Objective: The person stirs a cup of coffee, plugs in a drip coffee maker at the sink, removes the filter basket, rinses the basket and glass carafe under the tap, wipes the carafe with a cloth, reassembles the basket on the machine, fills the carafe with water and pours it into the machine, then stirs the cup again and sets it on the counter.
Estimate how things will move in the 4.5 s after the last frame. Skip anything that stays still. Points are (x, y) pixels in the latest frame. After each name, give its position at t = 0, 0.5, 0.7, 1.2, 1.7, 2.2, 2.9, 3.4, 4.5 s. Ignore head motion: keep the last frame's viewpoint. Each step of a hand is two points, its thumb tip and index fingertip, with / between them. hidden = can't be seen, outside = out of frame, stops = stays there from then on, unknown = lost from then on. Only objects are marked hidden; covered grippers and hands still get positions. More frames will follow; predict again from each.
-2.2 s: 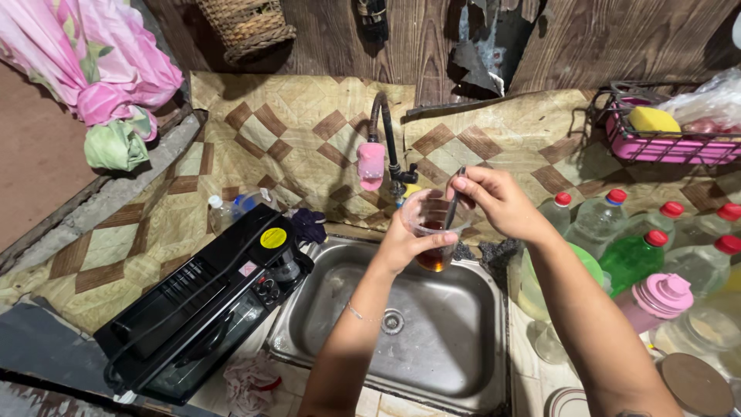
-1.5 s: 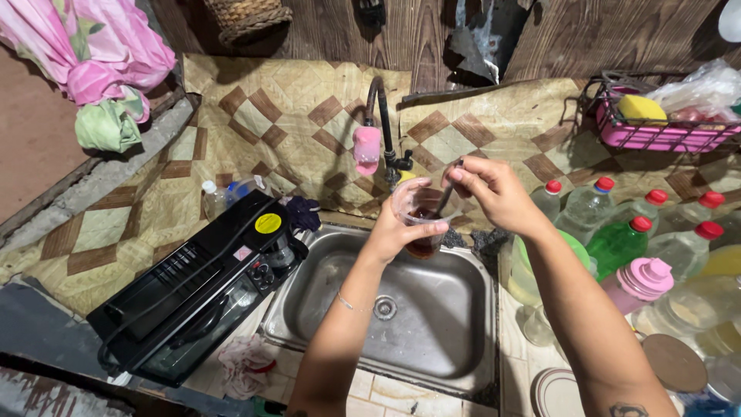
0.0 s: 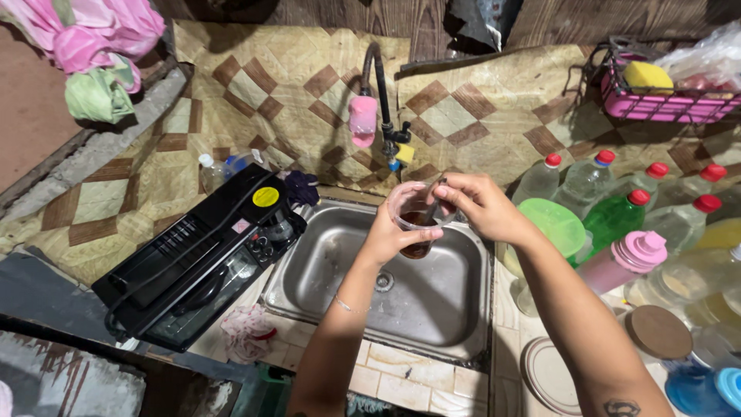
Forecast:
clear plastic cup of coffee: (417, 219) (442, 249) (454, 276) (479, 329) (499, 356) (505, 356) (495, 346) (495, 346) hidden
long dark spoon: (435, 204) (453, 238) (464, 258) (499, 324) (519, 346) (535, 358) (518, 346) hidden hidden
black power cord with white plug: (125, 341) (125, 341) (125, 341) (125, 341) (125, 341) (125, 341) (125, 341) hidden (17, 372)
left hand: (438, 236)/(423, 187) (463, 272)/(447, 221) (474, 301)/(458, 250) (500, 354)/(480, 303) (520, 375)/(496, 329) (529, 386)/(496, 329) (385, 333)/(367, 312) (204, 354)/(207, 345) (83, 359)/(94, 350)
right hand: (440, 190)/(435, 202) (461, 230)/(456, 237) (473, 260)/(473, 262) (498, 331)/(492, 326) (529, 359)/(522, 349) (545, 366)/(550, 356) (437, 331)/(436, 325) (252, 326)/(247, 325) (132, 322)/(137, 315)

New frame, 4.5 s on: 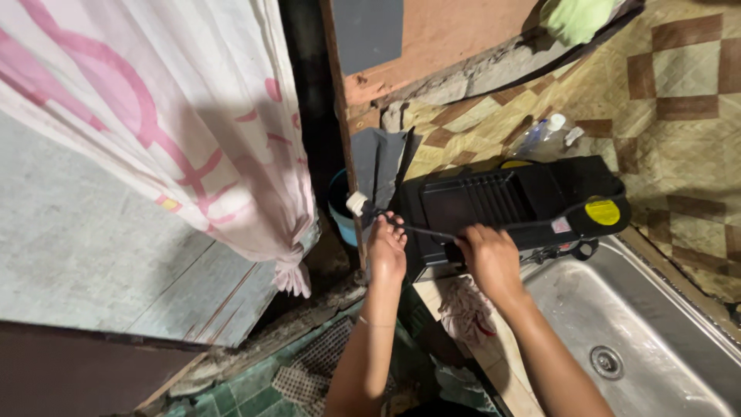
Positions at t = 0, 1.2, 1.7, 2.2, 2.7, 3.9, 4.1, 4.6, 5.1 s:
black power cord with white plug: (361, 206) outside outside outside outside (731, 175) stops
left hand: (379, 218)/(389, 217) outside outside outside outside (729, 237)/(727, 207) (611, 241)/(610, 223) (542, 277)/(537, 258) (544, 262)/(548, 227)
right hand: (459, 242)/(465, 239) outside outside outside outside outside (719, 266)/(737, 248) (577, 260)/(589, 250) (551, 242)/(582, 221)

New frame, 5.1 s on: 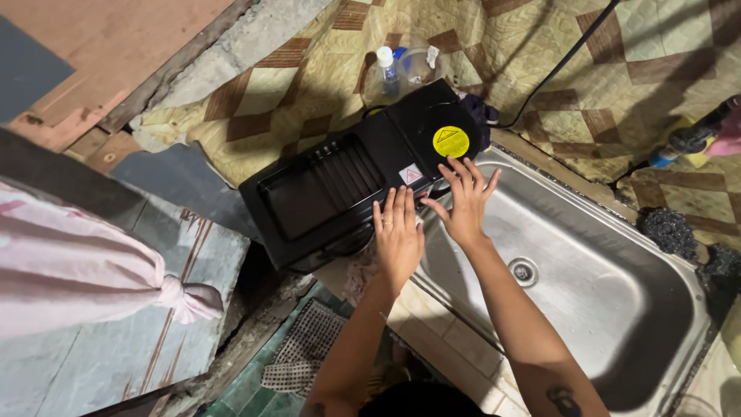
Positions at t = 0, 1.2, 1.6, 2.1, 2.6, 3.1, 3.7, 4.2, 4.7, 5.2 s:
white mesh filter basket: hidden hidden (483, 142) (477, 150) (479, 151) (478, 149) (490, 130) (492, 125) (490, 124) (483, 96)
black filter holder: hidden (472, 153) (485, 159) (478, 164) (482, 163) (480, 161) (492, 142) (492, 137) (492, 134) (483, 124)
left hand: (421, 224)/(408, 189) (431, 163)/(415, 124) (435, 161)/(421, 127) (430, 164)/(415, 122) (430, 166)/(415, 125) (428, 166)/(411, 126) (426, 166)/(412, 129) (426, 167)/(413, 129) (429, 166)/(413, 131) (435, 166)/(416, 133)
right hand: (421, 200)/(441, 165) (470, 151)/(481, 134) (491, 153)/(495, 138) (439, 190)/(499, 140) (445, 184)/(501, 137) (435, 179)/(489, 137) (479, 174)/(522, 117) (480, 164)/(529, 90) (477, 157)/(517, 91) (498, 146)/(536, 70)

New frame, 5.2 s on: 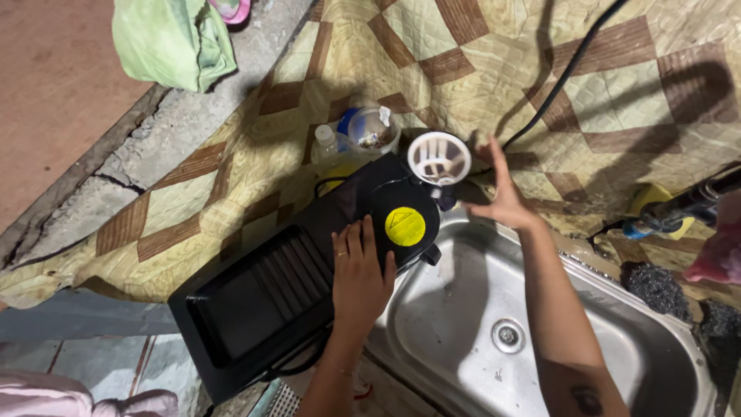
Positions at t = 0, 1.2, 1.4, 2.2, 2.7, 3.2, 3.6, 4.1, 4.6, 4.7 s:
white mesh filter basket: (439, 159) (456, 165) (493, 211) (565, 281) (596, 311) (578, 301) (568, 290) (576, 277) (567, 298) (565, 299)
black filter holder: (442, 189) (454, 227) (502, 359) outside outside (699, 414) (653, 374) (656, 351) (660, 367) (659, 368)
left hand: (391, 251)/(365, 217) (401, 248)/(370, 213) (401, 241)/(373, 206) outside (682, 280)/(718, 261) (597, 264)/(603, 267) (566, 276)/(572, 273) (551, 292)/(559, 290) (552, 305)/(551, 295) (550, 305)/(547, 295)
right hand: (461, 210)/(492, 130) (457, 219)/(447, 119) (482, 263)/(501, 162) (575, 358)/(629, 292) (574, 331)/(609, 277) (563, 327)/(608, 260) (549, 315)/(589, 264) (562, 312)/(602, 259) (557, 334)/(598, 264) (556, 338)/(600, 265)

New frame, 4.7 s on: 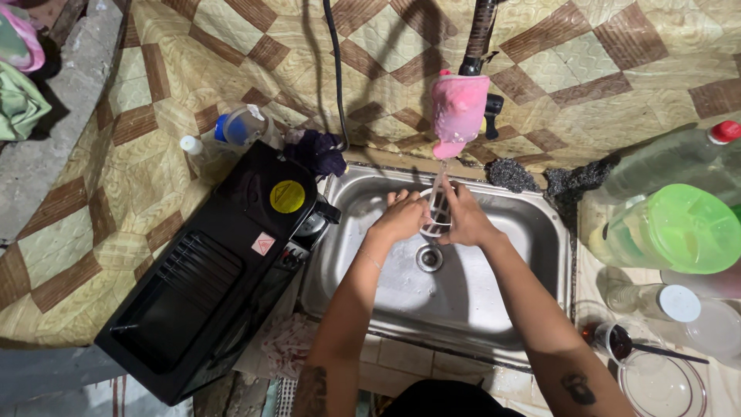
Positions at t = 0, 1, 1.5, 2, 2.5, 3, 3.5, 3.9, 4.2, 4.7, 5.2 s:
white mesh filter basket: (435, 213) (426, 218) (418, 218) (427, 204) (454, 213) (432, 236) (426, 200) (439, 194) (437, 220) (413, 227) (424, 213)
black filter holder: (441, 219) (438, 228) (441, 235) (433, 246) stops
left hand: (428, 222)/(425, 217) (423, 211)/(418, 209) (413, 211)/(411, 208) (414, 209)/(413, 206) (429, 211)/(429, 209) (417, 217)/(413, 218) (412, 205)/(411, 201) (418, 198)/(417, 195) (416, 212)/(417, 214) (407, 199)/(409, 196) (420, 189)/(423, 191)
right hand: (439, 245)/(445, 175) (428, 253)/(457, 201) (445, 247)/(450, 222) (441, 241)/(429, 219) (474, 239)/(465, 228) (443, 258)/(434, 250) (428, 230)/(426, 216) (452, 226)/(447, 197) (446, 251)/(445, 233) (424, 227)/(423, 225) (428, 201)/(425, 204)

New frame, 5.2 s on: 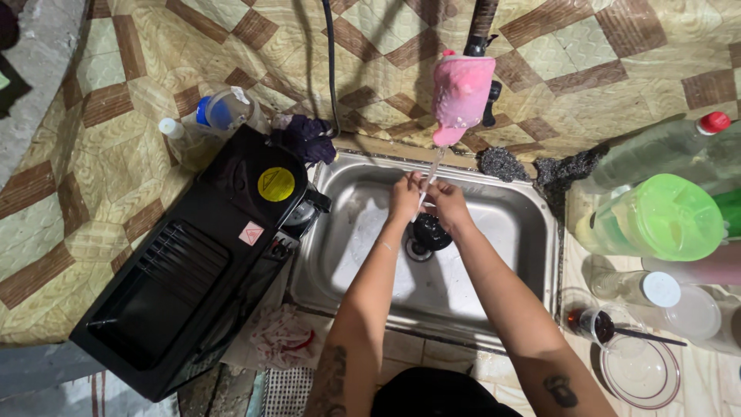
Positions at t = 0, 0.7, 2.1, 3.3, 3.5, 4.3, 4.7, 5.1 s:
white mesh filter basket: (421, 197) (426, 209) (416, 197) (417, 189) (418, 189) (437, 191) (423, 190) (436, 190)
left hand: (419, 171)/(421, 174) (418, 180)/(431, 187) (414, 186)/(409, 178) (401, 176)/(414, 175) (404, 176)/(419, 176) (416, 177)/(431, 175) (405, 182)/(412, 179) (419, 197)/(425, 198)
right hand: (427, 184)/(423, 188) (445, 197)/(439, 198) (427, 180)/(419, 180) (424, 223)/(418, 207) (426, 214)/(426, 186) (436, 218)/(432, 209) (429, 199)/(427, 201) (437, 211)/(430, 205)

